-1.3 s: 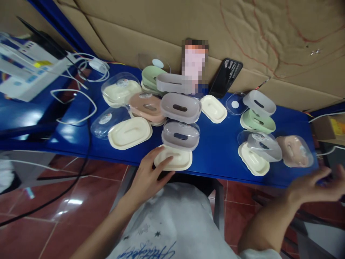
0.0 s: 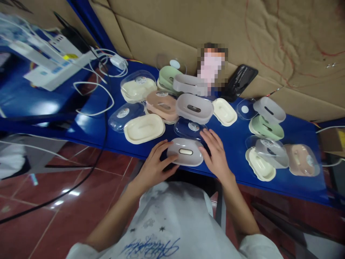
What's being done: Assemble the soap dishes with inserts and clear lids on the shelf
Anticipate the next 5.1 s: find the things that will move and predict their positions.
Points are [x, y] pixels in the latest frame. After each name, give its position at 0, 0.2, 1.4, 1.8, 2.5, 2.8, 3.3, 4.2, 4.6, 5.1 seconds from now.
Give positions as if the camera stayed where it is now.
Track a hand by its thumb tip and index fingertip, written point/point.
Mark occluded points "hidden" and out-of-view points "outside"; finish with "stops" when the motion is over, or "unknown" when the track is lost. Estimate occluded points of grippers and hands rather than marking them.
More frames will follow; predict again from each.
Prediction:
grey slotted insert: [185, 152] [185, 151] [199, 151] [329, 138] [297, 130] stops
clear lid with sticker: [190, 128] [191, 135] [199, 149] [332, 136] [298, 128] stops
cream soap dish base: [260, 165] [260, 165] [260, 165] [260, 165] [262, 162] [227, 158] [197, 153] [199, 152] [199, 152] hidden
grey slotted insert: [272, 153] [272, 153] [272, 153] [272, 153] [272, 153] [272, 153] [268, 153] [198, 152] stops
clear lid with sticker: [261, 146] [261, 146] [261, 146] [261, 146] [261, 146] [261, 146] [261, 146] [261, 146] [243, 135] [201, 151]
left hand: [175, 162]/[178, 157] [175, 163]/[179, 155] [187, 162]/[190, 147] [189, 160]/[196, 149] [200, 164]/[206, 159] [210, 169]/[219, 163] [188, 162]/[189, 160] [187, 162]/[193, 155] [189, 162]/[193, 154] [191, 162]/[197, 141]
right hand: [200, 149]/[199, 134] [198, 150]/[198, 135] [201, 165]/[203, 151] [315, 143]/outside [248, 176]/[250, 167] [227, 176]/[220, 169] [267, 166]/[271, 163] [212, 165]/[209, 153] [235, 145]/[248, 143] [211, 170]/[208, 155]

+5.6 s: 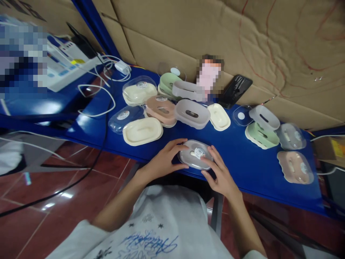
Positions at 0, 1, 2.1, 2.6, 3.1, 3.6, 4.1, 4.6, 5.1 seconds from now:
grey slotted insert: [196, 155] [254, 156] stops
clear lid with sticker: [197, 153] [256, 155] stops
cream soap dish base: [143, 131] [187, 153] [188, 146] [190, 147] hidden hidden hidden hidden hidden
grey slotted insert: [192, 114] [192, 114] [188, 145] [190, 147] [189, 149] [194, 152] [301, 176] [284, 170] [284, 171]
clear lid with sticker: [125, 118] [125, 118] [129, 118] [177, 138] [190, 146] [194, 149] [304, 174] [286, 169] [285, 169]
cream soap dish base: hidden hidden [194, 115] [194, 115] [194, 115] [194, 115] [194, 115] [194, 115] [194, 136]
grey slotted insert: hidden hidden [194, 114] [194, 114] [194, 114] [194, 114] [194, 114] [194, 114] [193, 135]
left hand: [187, 165]/[189, 149] [182, 167]/[196, 166] [149, 133]/[139, 116] [172, 157]/[175, 146] [184, 161]/[192, 149] [185, 163]/[196, 151] [185, 157]/[194, 145] [186, 154]/[195, 143] [191, 150]/[200, 145]
right hand: [204, 172]/[201, 159] [203, 137]/[205, 122] [198, 163]/[192, 155] [197, 167]/[213, 147] [198, 164]/[203, 149] [197, 166]/[200, 149] [278, 181]/[319, 186] [272, 174]/[301, 169] [204, 149]/[200, 136]

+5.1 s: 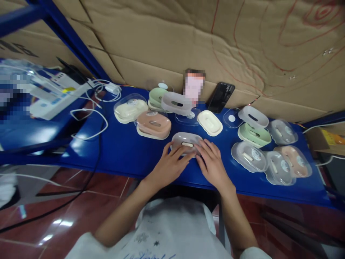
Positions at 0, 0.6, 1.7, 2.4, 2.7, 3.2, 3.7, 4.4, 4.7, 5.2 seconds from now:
cream soap dish base: [187, 145] [183, 161] [184, 161] [184, 161] [182, 164] [182, 161] [182, 160] hidden hidden hidden
grey slotted insert: [187, 144] [186, 147] [214, 144] [213, 144] [205, 150] [183, 159] [182, 160] [183, 163] [182, 163] [285, 154]
clear lid with sticker: [150, 117] [150, 117] [150, 117] [150, 117] [150, 117] [150, 117] [161, 123] [182, 160] [183, 160] [287, 152]
peach slotted insert: [154, 124] [154, 124] [162, 132] [173, 125] stops
cream soap dish base: [151, 135] [151, 135] hidden [169, 142] stops
left hand: [186, 159]/[195, 153] [178, 161]/[176, 142] [168, 145]/[168, 139] [179, 157]/[187, 149] [178, 174]/[181, 159] [174, 172]/[177, 159] [152, 141]/[155, 129] [175, 176]/[176, 167] [175, 175]/[179, 167] [180, 170]/[186, 161]
right hand: [198, 157]/[193, 144] [191, 161]/[189, 152] [212, 161]/[211, 151] [213, 158]/[214, 147] [210, 165]/[207, 159] [190, 176]/[182, 168] [191, 176]/[193, 159] [190, 178]/[186, 165] [189, 178]/[187, 163] [268, 162]/[296, 154]

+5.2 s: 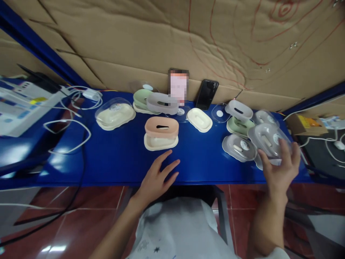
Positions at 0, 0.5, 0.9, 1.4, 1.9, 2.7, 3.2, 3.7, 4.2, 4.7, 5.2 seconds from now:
grey slotted insert: [269, 142] [283, 147] stops
clear lid with sticker: [271, 140] [284, 145] stops
cream soap dish base: [199, 119] [199, 119] [199, 119] [200, 136] [185, 147] [189, 161] [184, 153] [188, 152] hidden hidden hidden
peach slotted insert: [162, 127] [162, 127] [162, 127] [162, 127] [162, 127] [188, 149] [184, 152] [188, 152] [193, 153] [191, 153] [193, 156]
clear lid with sticker: [180, 114] [180, 114] [180, 114] [180, 114] [180, 114] [180, 114] [180, 114] [179, 126] [193, 148] [192, 151] [193, 154]
cream soap dish base: [161, 142] [161, 142] [161, 142] [161, 142] [140, 149] stops
left hand: [174, 171]/[179, 160] [175, 169]/[179, 162] [175, 169]/[179, 163] [163, 155]/[164, 144] [139, 161]/[142, 156] [184, 160]/[188, 153] [174, 158]/[181, 150] [174, 136]/[179, 125] [188, 159]/[193, 152] [183, 165]/[192, 159] [184, 167]/[193, 162]
right hand: [255, 151]/[278, 140] [272, 152]/[297, 147] [246, 148]/[251, 134] [210, 150]/[200, 142] [194, 161]/[187, 156] [195, 165]/[191, 153] [193, 168]/[186, 158] [195, 167]/[193, 159] [196, 166]/[200, 149] [199, 166]/[197, 154] [199, 169]/[200, 159]

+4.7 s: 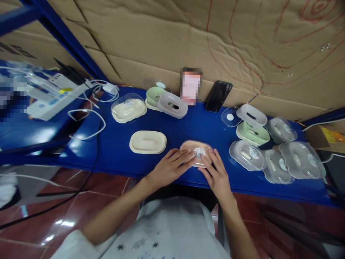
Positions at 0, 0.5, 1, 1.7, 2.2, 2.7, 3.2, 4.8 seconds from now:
peach slotted insert: [196, 155] [198, 157] [196, 155] [209, 156] [322, 186] [313, 181] stops
clear lid with sticker: [197, 152] [198, 155] [197, 153] [211, 155] [325, 183] [319, 178] stops
cream soap dish base: [148, 142] [148, 142] [148, 142] [148, 142] [154, 143] [185, 152] [187, 150] [184, 151]
green slotted insert: [253, 134] [253, 134] [253, 134] [253, 134] [253, 134] [253, 134] [250, 132] [185, 151]
left hand: [186, 165]/[196, 161] [187, 168]/[197, 164] [189, 166]/[199, 156] [185, 167]/[194, 155] [154, 156]/[155, 147] [180, 162]/[183, 157] [181, 162]/[184, 158] unknown
right hand: [202, 168]/[202, 156] [203, 171]/[204, 162] [204, 169]/[203, 157] [214, 171]/[226, 157] [298, 178]/[341, 179] [325, 203]/outside [249, 134]/[248, 132] [220, 124]/[222, 123]

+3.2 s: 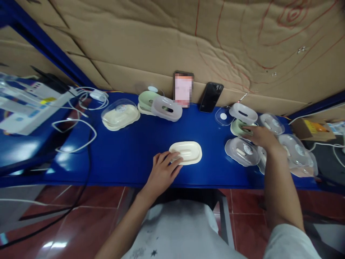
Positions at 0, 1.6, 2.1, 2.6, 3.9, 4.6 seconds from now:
green slotted insert: [243, 129] [183, 153] [183, 153] [183, 153] [179, 154] [179, 154]
clear lid with sticker: [224, 116] [221, 118] [203, 130] [194, 123] [179, 152] [178, 152]
right hand: [242, 131]/[241, 129] [215, 124]/[216, 123] [218, 136]/[222, 125] [198, 137]/[201, 121] [189, 164]/[178, 155] [191, 164]/[178, 156]

